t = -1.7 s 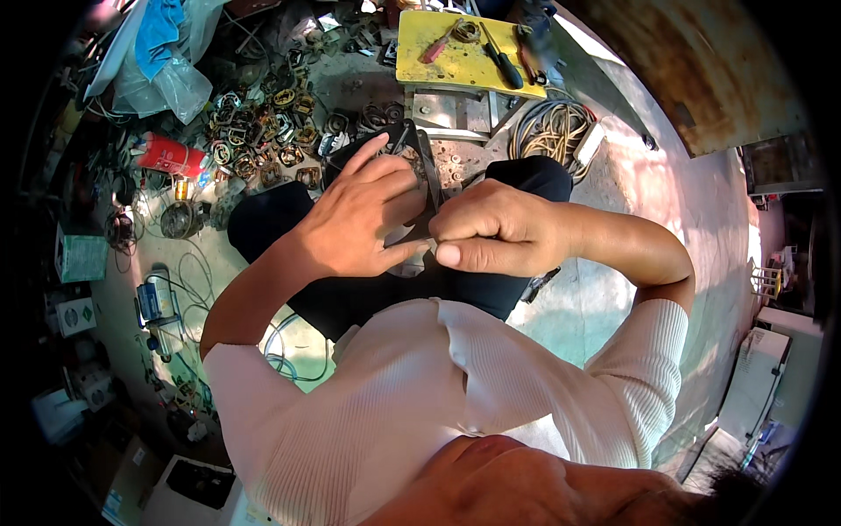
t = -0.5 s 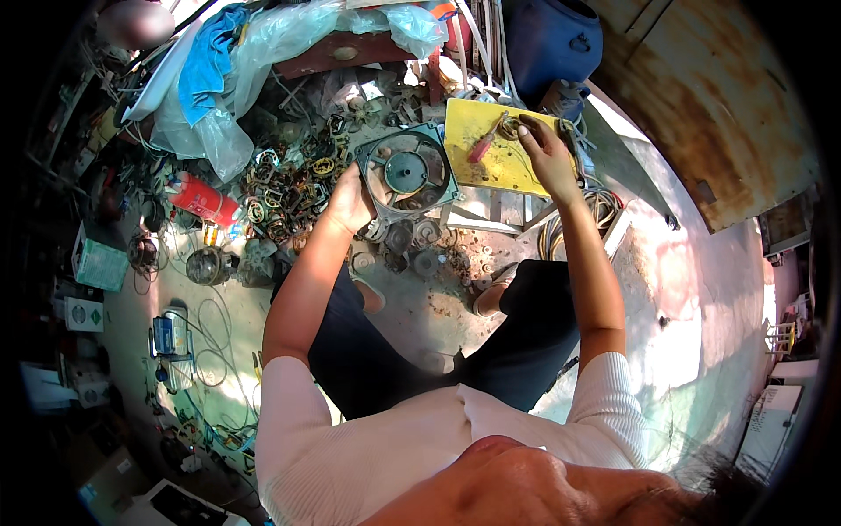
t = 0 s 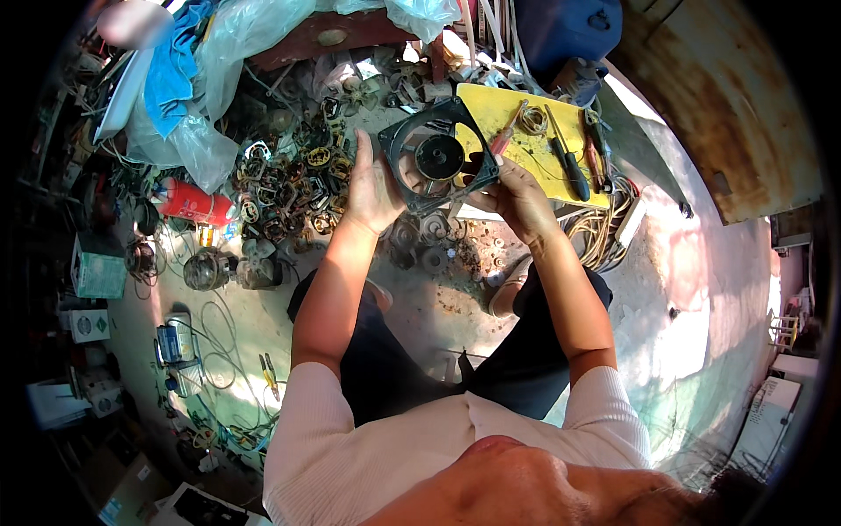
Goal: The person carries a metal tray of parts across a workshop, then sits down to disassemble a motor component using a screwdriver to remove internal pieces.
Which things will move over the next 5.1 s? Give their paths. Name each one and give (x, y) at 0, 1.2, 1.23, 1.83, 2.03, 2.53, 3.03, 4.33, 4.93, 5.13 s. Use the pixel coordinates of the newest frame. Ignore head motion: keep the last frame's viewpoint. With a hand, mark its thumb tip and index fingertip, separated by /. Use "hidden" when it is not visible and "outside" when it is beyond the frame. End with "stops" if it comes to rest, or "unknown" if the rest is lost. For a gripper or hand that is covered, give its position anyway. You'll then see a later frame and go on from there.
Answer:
black square fan frame: (438, 156) (419, 141) (420, 141) (419, 122) (420, 122) (419, 124) (435, 126) (457, 144) (385, 128) (358, 133)
black-handled long screwdriver: (569, 160) (607, 131) (608, 132) (482, 132) (482, 137) (567, 124) (574, 141) (578, 156) stops
left hand: (372, 130)/(421, 129) (387, 143)/(407, 140) (390, 144)/(409, 139) (425, 152)/(411, 131) (427, 152)/(413, 133) (404, 148)/(403, 121) (414, 159)/(413, 123) (410, 133)/(437, 139) (370, 147)/(378, 141) (341, 147)/(358, 144)
right hand: (497, 160)/(477, 158) (589, 135)/(599, 130) (592, 134)/(602, 129) (495, 164)/(498, 131) (493, 164)/(497, 134) (568, 152)/(582, 128) (574, 158)/(578, 136) (514, 159)/(504, 165) (495, 182)/(486, 184) (466, 217)/(459, 216)

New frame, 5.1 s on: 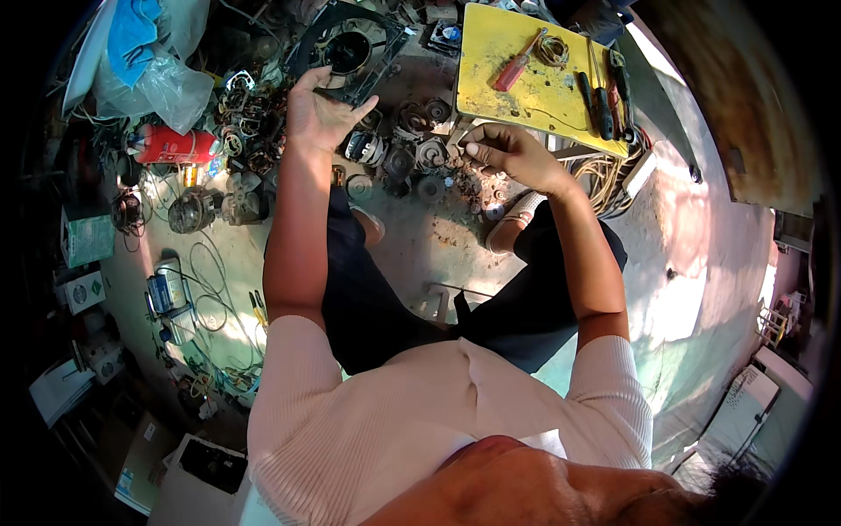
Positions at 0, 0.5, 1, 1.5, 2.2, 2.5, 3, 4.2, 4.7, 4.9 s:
black square fan frame: (347, 53) (277, 77) (250, 111) (245, 109) (293, 86) (307, 81) (300, 76) (300, 73) (320, 70) (326, 79)
gray ribbed metal motor cover: (359, 187) (359, 187) (359, 183) (358, 179) (305, 69) (300, 79) (285, 75) (291, 69) (314, 66) (313, 67)
stack of ribbed motor covers: (369, 147) (369, 147) (369, 147) (369, 147) (369, 147) (369, 147) hidden (382, 145) (348, 21) (314, 35)
left hand: (326, 69)/(346, 64) (253, 84)/(274, 72) (223, 119)/(246, 112) (204, 124)/(234, 114) (252, 86)/(300, 72) (254, 86)/(303, 64) (248, 95)/(291, 70) (248, 83)/(294, 64) (270, 65)/(324, 56) (275, 62)/(340, 46)
right hand: (470, 148)/(462, 147) (444, 199)/(446, 187) (367, 209)/(360, 193) (365, 202)/(358, 185) (320, 97)/(342, 48) (360, 61)/(382, 34) (384, 145)/(394, 135) (381, 146)/(397, 131) (365, 33)/outside (331, 59)/(316, 18)

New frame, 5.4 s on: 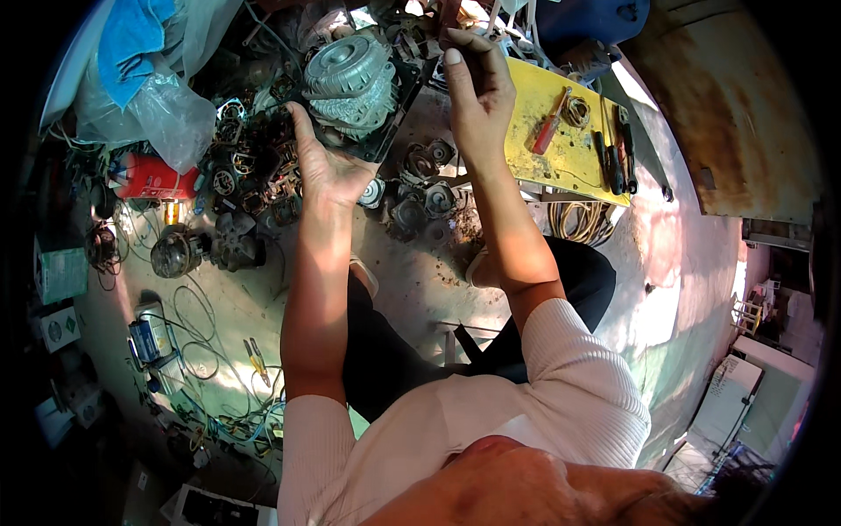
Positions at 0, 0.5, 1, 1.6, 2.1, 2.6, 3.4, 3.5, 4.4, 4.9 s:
black square fan frame: (374, 116) (312, 114) (303, 123) (316, 115) (324, 113) hidden hidden hidden (362, 85) (379, 82)
gray ribbed metal motor cover: (360, 116) (306, 106) (301, 114) (312, 113) (319, 111) hidden hidden hidden hidden hidden
stack of ribbed motor covers: (348, 79) (278, 80) (273, 90) (291, 82) (304, 77) (353, 64) (351, 59) (339, 61) (310, 64) (327, 58)
stack of silver motor end caps: (372, 193) (372, 193) (368, 193) (365, 187) (415, 151) (392, 125) (317, 141) (311, 150) (285, 148) (301, 135)
left hand: (286, 102)/(348, 83) (237, 116)/(281, 93) (234, 126)/(276, 102) (244, 120)/(292, 102) (253, 113)/(303, 92) (291, 108)/(352, 86) (315, 112)/(353, 89) (308, 108)/(343, 86) (278, 127)/(310, 99) (291, 121)/(326, 91)
right hand: (449, 56)/(449, 38) (378, 190)/(383, 170) (373, 210)/(372, 176) (370, 206)/(387, 177) (421, 165)/(447, 138) (356, 169)/(396, 85) (338, 173)/(378, 83) (348, 160)/(392, 82) (413, 185)/(414, 169) (419, 170)/(420, 162)

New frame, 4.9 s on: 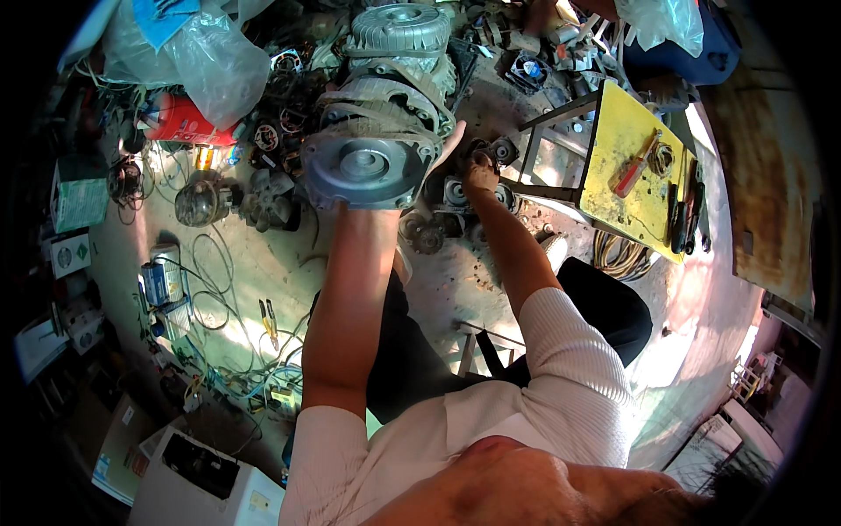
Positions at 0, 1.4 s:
stack of ribbed motor covers: (399, 37) (491, 57)
stack of silver motor end caps: (373, 145) (441, 133)
stack of gray motor housings: (478, 158) (527, 192)
left hand: (347, 104)/(393, 75) (473, 111)/(492, 103)
right hand: (467, 164)/(469, 154) (546, 156)/(563, 129)

